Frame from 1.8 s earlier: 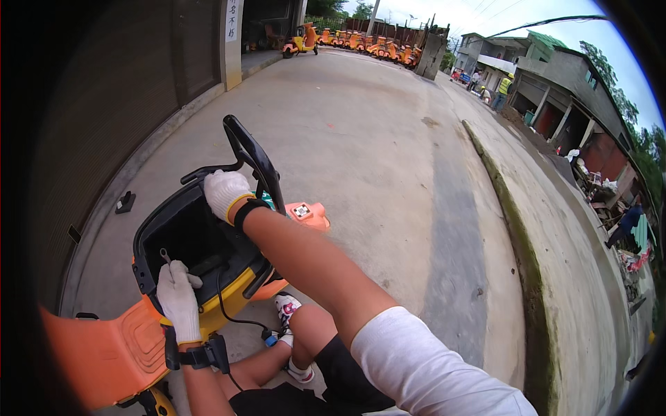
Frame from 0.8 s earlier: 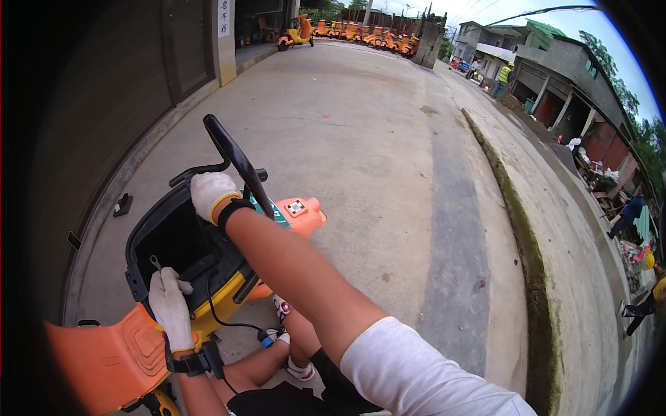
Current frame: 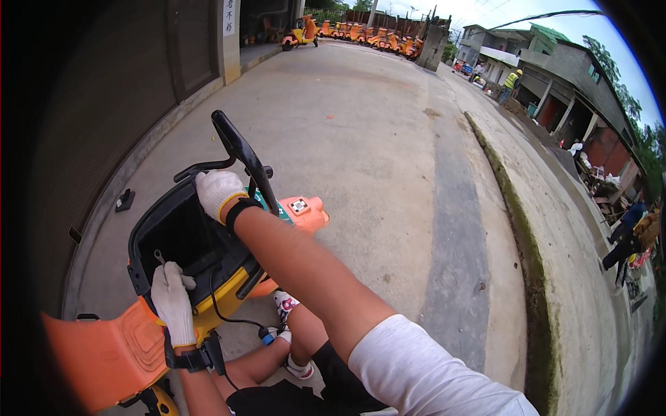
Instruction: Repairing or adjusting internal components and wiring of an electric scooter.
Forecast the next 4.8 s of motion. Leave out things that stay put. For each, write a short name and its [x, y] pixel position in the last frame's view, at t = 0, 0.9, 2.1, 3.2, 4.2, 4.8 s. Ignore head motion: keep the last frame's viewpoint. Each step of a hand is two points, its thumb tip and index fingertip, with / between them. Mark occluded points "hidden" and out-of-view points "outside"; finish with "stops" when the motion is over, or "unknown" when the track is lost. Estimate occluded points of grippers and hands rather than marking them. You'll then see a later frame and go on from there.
left hand: [167, 263]/[179, 274] [179, 255]/[189, 269] [166, 269]/[176, 276] [191, 205]/[186, 215] [197, 199]/[194, 214] [194, 198]/[188, 221]
right hand: [206, 191]/[207, 182] [216, 203]/[218, 187] [223, 286]/[221, 268] [205, 274]/[214, 273] [208, 275]/[218, 274] [204, 274]/[212, 272]

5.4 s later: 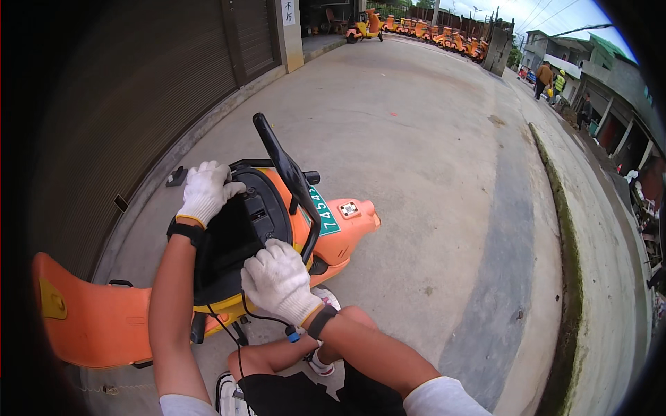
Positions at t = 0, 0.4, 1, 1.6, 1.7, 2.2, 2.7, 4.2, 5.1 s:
metal ring wrench: hidden hidden hidden hidden hidden hidden hidden [278, 289] [273, 229]
left hand: [240, 187]/[222, 181] [217, 172]/[208, 173] [245, 206]/[247, 222] [248, 205]/[251, 220] [248, 205]/[251, 220] [236, 201]/[225, 212] [218, 183]/[219, 176] [287, 299]/[288, 292] [233, 265]/[234, 277]
right hand: [247, 273]/[253, 268] [245, 272]/[253, 271] [249, 269]/[256, 267] [250, 273]/[255, 269] [250, 273]/[255, 268] [248, 273]/[255, 271] [247, 276]/[253, 271] [299, 318]/[298, 317] [280, 244]/[287, 230]

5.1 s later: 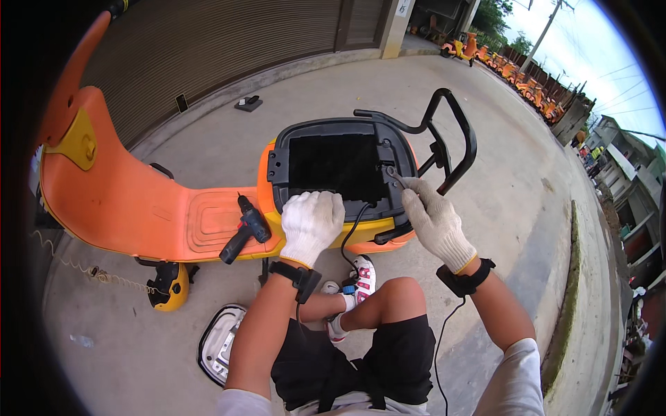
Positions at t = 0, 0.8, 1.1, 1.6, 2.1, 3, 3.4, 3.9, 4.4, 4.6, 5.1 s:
metal ring wrench: [401, 181] [393, 145] [390, 147] [391, 150] [382, 147] [362, 143] [382, 156] [391, 144] [384, 149] hidden hidden
left hand: [336, 197]/[329, 208] [335, 197]/[330, 207] [333, 198]/[327, 209] [330, 198]/[324, 205] [326, 196]/[318, 204] [321, 196]/[314, 201] [319, 196]/[311, 205] [330, 199]/[323, 209] [329, 200]/[325, 208] [336, 199]/[331, 206] [325, 197]/[319, 201]
right hand: [408, 195]/[407, 188] [396, 152]/[397, 145] [394, 152]/[393, 155] [397, 152]/[398, 171] [359, 156]/[350, 162] [367, 161]/[355, 163] [395, 176]/[393, 166] [401, 162]/[400, 151] [385, 175]/[393, 159] [371, 171]/[377, 168] [343, 122]/[333, 131]

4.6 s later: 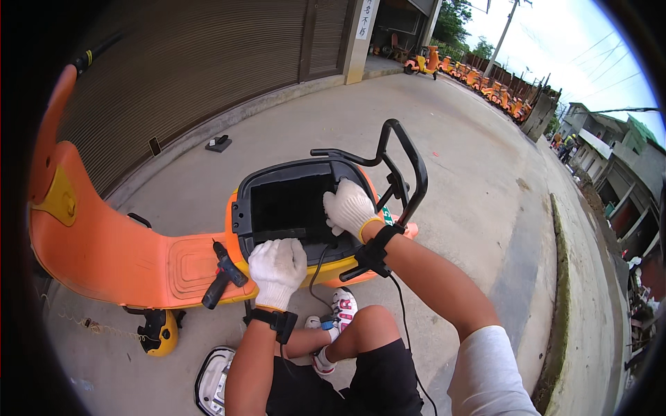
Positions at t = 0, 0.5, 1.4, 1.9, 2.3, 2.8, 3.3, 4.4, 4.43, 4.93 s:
metal ring wrench: hidden hidden [312, 277] [309, 282] [318, 283] [325, 293] [318, 290] [286, 262] [286, 262] [281, 257]
left hand: [296, 242]/[294, 249] [286, 241]/[282, 245] [322, 188]/[303, 185] [318, 177]/[300, 179] [311, 181]/[300, 185] [305, 178]/[297, 181] [308, 177]/[294, 181] [321, 181]/[318, 177] stops
right hand: [329, 208]/[336, 204] [293, 166]/[285, 177] [327, 275]/[328, 258] [324, 275]/[327, 260] [322, 268]/[327, 261] [322, 267]/[328, 266] [313, 266]/[321, 262] [296, 248]/[302, 248] [295, 249]/[302, 248] [292, 248]/[297, 246]

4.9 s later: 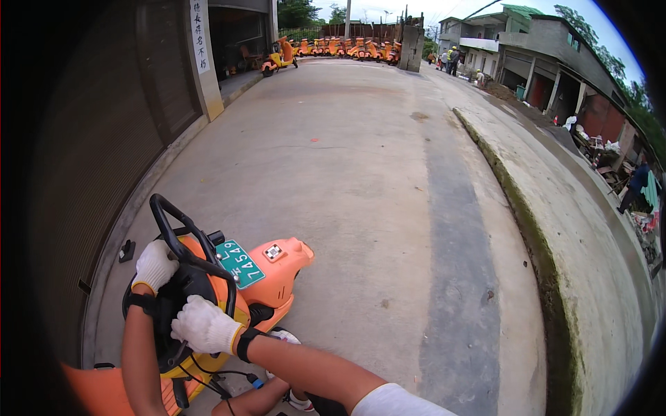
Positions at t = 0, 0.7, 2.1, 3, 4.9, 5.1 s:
metal ring wrench: [179, 352] [178, 350] [177, 351] [180, 353] [198, 344] [196, 345]
left hand: [175, 263]/[171, 258] [174, 265]/[169, 262] [174, 264]/[168, 259] [173, 264]/[169, 261] [167, 284]/[163, 290] [163, 320]/[166, 328]
right hand: [183, 339]/[186, 335] [182, 339]/[185, 334] [184, 340]/[185, 335] [182, 340]/[187, 335] [189, 329]/[202, 325] [187, 330]/[201, 325]

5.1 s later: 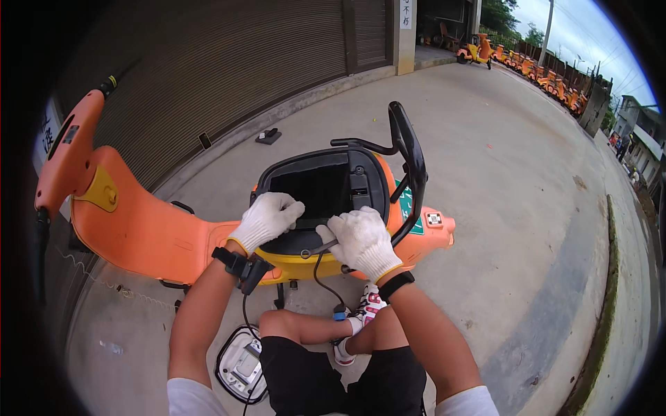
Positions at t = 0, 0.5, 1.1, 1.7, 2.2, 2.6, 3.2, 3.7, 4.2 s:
metal ring wrench: [322, 248] [352, 233] [366, 184] [375, 168] [372, 169] [369, 170] [366, 172] [340, 178] [277, 193]
left hand: [303, 207]/[296, 216] [306, 224]/[300, 238] [304, 226]/[300, 240] [309, 227]/[305, 239] [309, 226]/[306, 240] [315, 227]/[312, 240] [308, 226]/[304, 239] [307, 229]/[304, 241] [308, 235]/[303, 243]
right hand: [324, 230]/[340, 235] [340, 219]/[357, 230] [371, 185]/[379, 186] [377, 167]/[390, 171] [378, 172]/[388, 174] [387, 173]/[394, 171] [364, 177]/[375, 195] [346, 166]/[337, 176] [279, 212]/[287, 224]

